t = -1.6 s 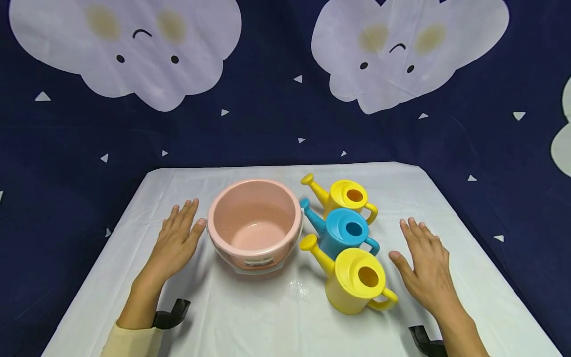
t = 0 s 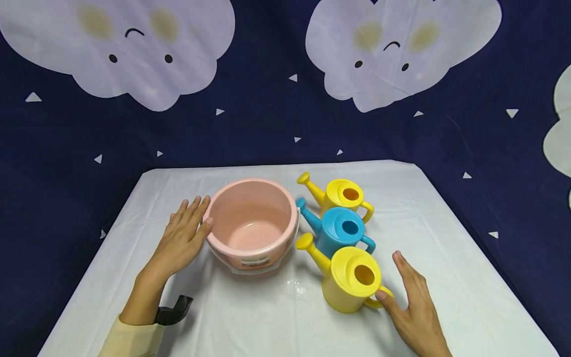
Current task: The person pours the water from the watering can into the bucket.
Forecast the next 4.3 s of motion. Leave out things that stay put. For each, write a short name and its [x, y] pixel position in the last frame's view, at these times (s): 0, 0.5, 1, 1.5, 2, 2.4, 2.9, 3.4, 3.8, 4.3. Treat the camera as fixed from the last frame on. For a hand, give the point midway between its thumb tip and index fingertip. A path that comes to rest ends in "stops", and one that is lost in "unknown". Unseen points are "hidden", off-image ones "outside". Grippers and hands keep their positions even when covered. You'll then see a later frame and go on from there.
right hand: [386, 274] [385, 278] [381, 280] [377, 281] [379, 284] stops

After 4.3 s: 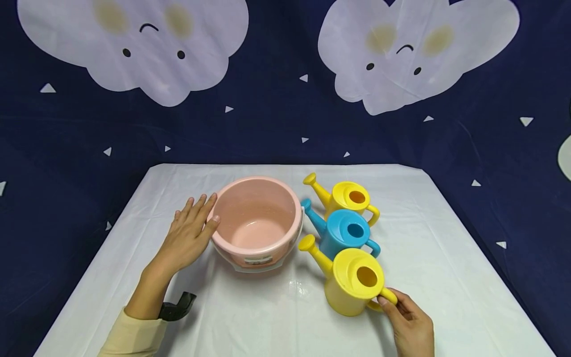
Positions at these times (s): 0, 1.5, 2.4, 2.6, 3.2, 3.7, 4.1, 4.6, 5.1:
yellow watering can: [353, 283] [359, 283] [362, 278] [364, 273] [367, 264] [367, 262] [369, 253] [368, 243] [366, 233]
right hand: [383, 293] [387, 288] [392, 280] [395, 276] [399, 264] [401, 260] [405, 251] [405, 241] [402, 229]

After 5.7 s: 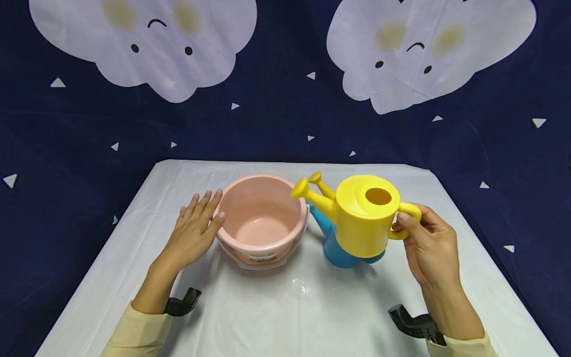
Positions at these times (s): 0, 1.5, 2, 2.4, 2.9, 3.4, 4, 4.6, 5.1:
yellow watering can: [365, 216] [346, 188] [342, 184] [339, 182] [337, 179] [337, 177] stops
right hand: [399, 210] [375, 174] [372, 169] [368, 165] [365, 161] [363, 159] [358, 156] stops

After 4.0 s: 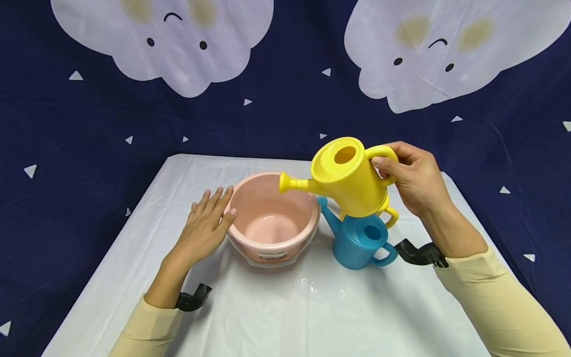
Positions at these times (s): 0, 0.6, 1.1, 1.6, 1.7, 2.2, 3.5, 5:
right hand: [375, 156] [372, 154] [373, 152] [371, 149] [371, 149] [370, 147] [366, 142] [357, 141]

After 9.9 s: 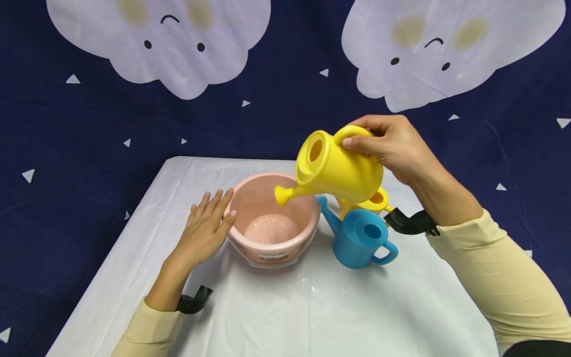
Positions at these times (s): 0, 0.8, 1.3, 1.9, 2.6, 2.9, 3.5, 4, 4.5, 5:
right hand: [343, 139] [341, 139] [337, 138] [333, 138] [326, 137] [326, 137] [324, 137] [327, 138] [327, 137] [332, 137]

